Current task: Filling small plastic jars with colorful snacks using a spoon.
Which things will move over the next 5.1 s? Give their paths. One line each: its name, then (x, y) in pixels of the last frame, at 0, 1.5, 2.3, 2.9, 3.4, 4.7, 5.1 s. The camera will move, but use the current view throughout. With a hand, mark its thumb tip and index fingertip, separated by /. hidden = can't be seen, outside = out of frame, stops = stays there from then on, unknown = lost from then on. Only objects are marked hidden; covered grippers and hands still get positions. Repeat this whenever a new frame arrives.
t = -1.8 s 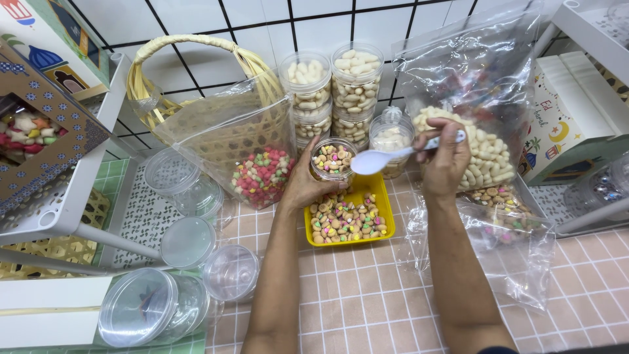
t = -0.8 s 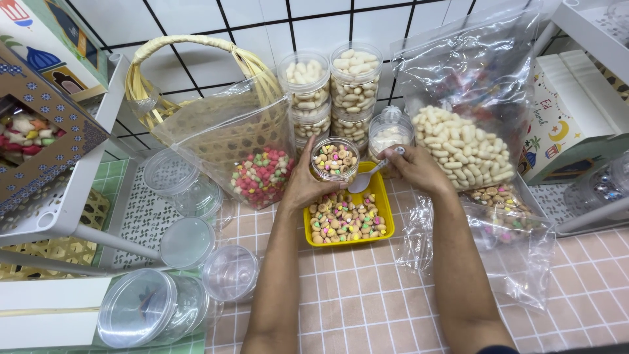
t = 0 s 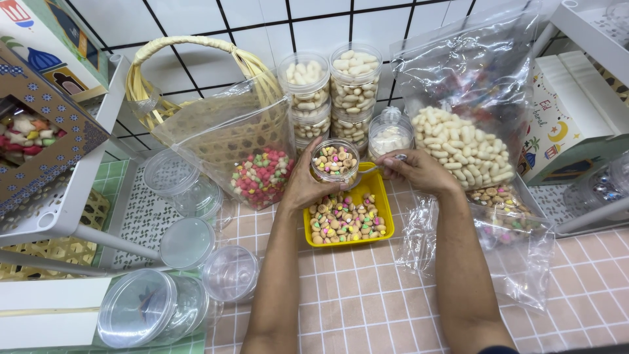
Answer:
white plastic spoon: (371, 169) (368, 184) (364, 146) (367, 143) (399, 152) (368, 185) (372, 187)
right hand: (385, 161)/(377, 162) (385, 151)/(380, 163) (396, 133)/(384, 137) (405, 130)/(388, 134) (447, 121)/(425, 135) (382, 158)/(380, 173) (386, 155)/(383, 171)

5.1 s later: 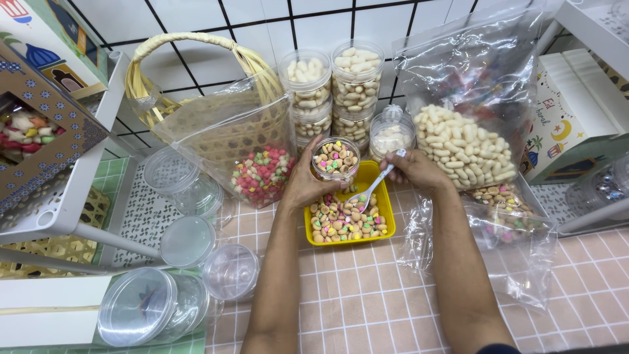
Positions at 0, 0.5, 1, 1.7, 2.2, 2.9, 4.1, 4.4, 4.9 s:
white plastic spoon: (374, 186) (379, 167) (365, 138) (388, 169) (369, 174) (369, 182) (379, 181) (383, 150) (371, 146)
right hand: (388, 154)/(385, 170) (408, 133)/(400, 143) (400, 132)/(387, 131) (412, 142)/(402, 157) (388, 161)/(379, 164) (383, 159)/(379, 173) (400, 146)/(395, 157) (422, 126)/(410, 133) (408, 124)/(394, 132)

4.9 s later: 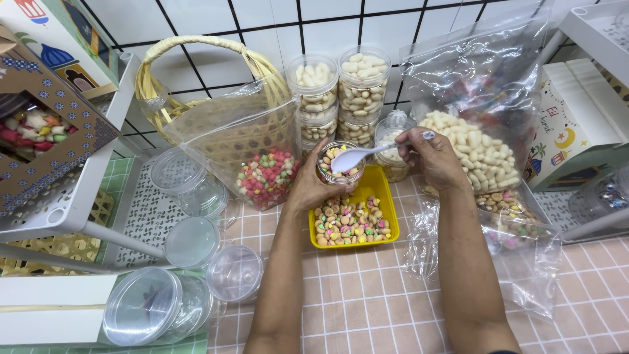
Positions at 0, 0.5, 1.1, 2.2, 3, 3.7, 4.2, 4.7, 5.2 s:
white plastic spoon: (375, 150) (404, 147) (381, 174) (372, 176) (368, 185) (372, 185) (371, 185) (374, 173) (374, 181)
right hand: (413, 129)/(399, 138) (446, 114)/(424, 131) (387, 170)/(384, 169) (384, 157)/(382, 164) (382, 166)/(377, 172) (386, 166)/(382, 175) (381, 163)/(379, 173) (387, 158)/(384, 164) (385, 162)/(382, 170)

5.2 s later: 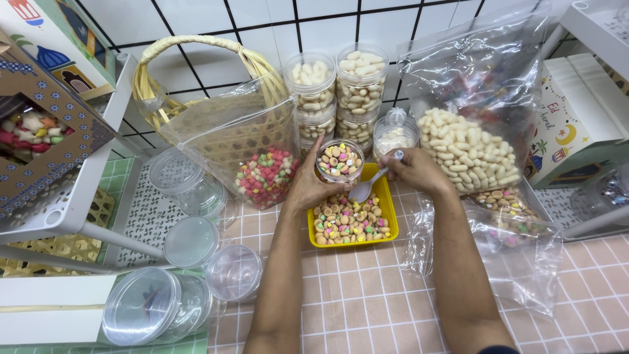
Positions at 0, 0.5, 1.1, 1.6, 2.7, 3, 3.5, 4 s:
white plastic spoon: (374, 180) (371, 184) (369, 187) (377, 184) (383, 145) (382, 141) (398, 137) (382, 145)
right hand: (384, 161)/(382, 168) (382, 164)/(379, 173) (380, 166)/(378, 176) (397, 152)/(393, 162) (411, 136)/(401, 139) (404, 142)/(397, 140) (429, 128)/(418, 130) (408, 136)/(398, 139)

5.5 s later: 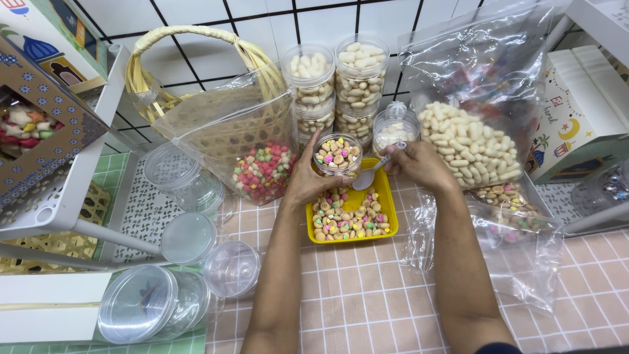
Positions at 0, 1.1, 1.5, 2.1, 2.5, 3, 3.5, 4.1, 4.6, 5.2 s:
white plastic spoon: (376, 167) (373, 171) (373, 179) (371, 182) (366, 185) (376, 181) (377, 137) (379, 130) (387, 133) (380, 172)
right hand: (387, 148)/(385, 169) (389, 151)/(385, 162) (386, 157)/(387, 171) (384, 158)/(382, 173) (379, 163)/(377, 177) (396, 149)/(389, 156) (410, 123)/(399, 126) (409, 124)/(396, 126) (423, 120)/(407, 126) (390, 159)/(388, 163)

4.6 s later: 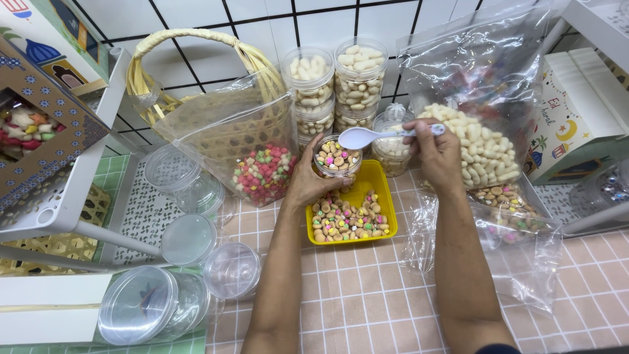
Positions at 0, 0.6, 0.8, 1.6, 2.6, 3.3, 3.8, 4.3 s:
white plastic spoon: (386, 135) (380, 173) (378, 178) (382, 173) (374, 171) (368, 178) (375, 174) (367, 173)
right hand: (422, 121)/(406, 128) (390, 161)/(388, 165) (389, 158)/(386, 165) (385, 160)/(388, 167) (387, 157)/(384, 166) (381, 156)/(378, 162) (382, 161)/(384, 165) (378, 161)/(376, 164)

